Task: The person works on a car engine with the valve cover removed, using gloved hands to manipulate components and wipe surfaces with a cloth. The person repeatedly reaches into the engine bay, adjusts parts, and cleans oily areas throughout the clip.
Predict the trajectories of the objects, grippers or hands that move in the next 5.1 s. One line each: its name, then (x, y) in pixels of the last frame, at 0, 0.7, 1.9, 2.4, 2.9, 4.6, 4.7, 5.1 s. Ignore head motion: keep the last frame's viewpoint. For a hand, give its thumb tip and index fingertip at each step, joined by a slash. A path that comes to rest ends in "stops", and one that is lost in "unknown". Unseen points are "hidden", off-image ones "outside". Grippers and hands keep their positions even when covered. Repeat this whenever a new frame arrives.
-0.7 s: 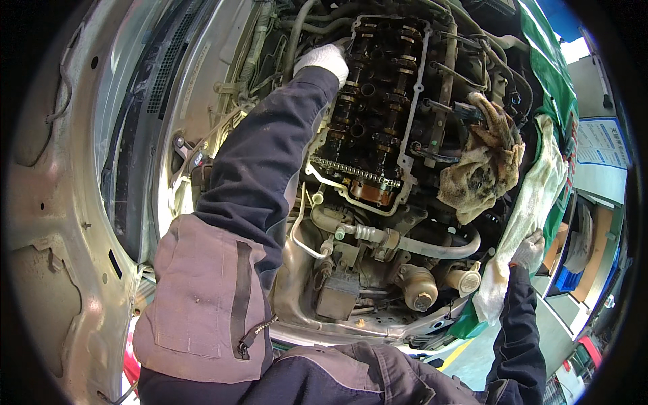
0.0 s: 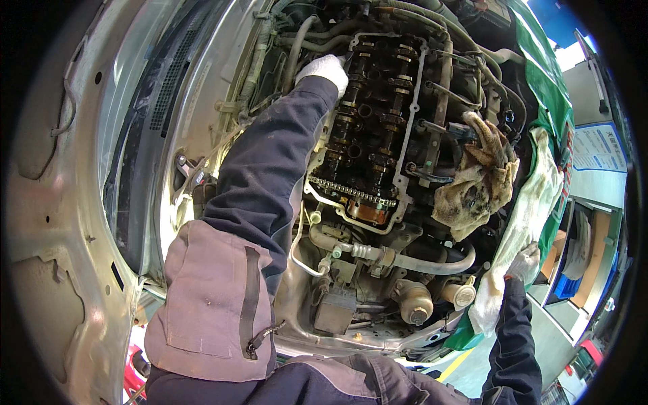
thin scraper knife: hidden hidden (464, 322) (442, 337) (422, 383) (406, 192) (367, 179) hidden
long white towel: (525, 215) (525, 215) (499, 225) (503, 240) (487, 287) stops
left hand: (338, 71)/(341, 59) (330, 55)/(325, 49) (457, 336)/(462, 313) (444, 335)/(437, 340) (412, 392)/(412, 385) (272, 338)/(274, 332) (275, 340)/(276, 335) (285, 350)/(280, 343)
right hand: (534, 242)/(530, 245) (531, 240)/(527, 244) (528, 230)/(519, 230) (489, 272)/(490, 272) (496, 320)/(485, 313) (424, 207)/(425, 186) (383, 181)/(398, 161) (328, 133)/(333, 125)

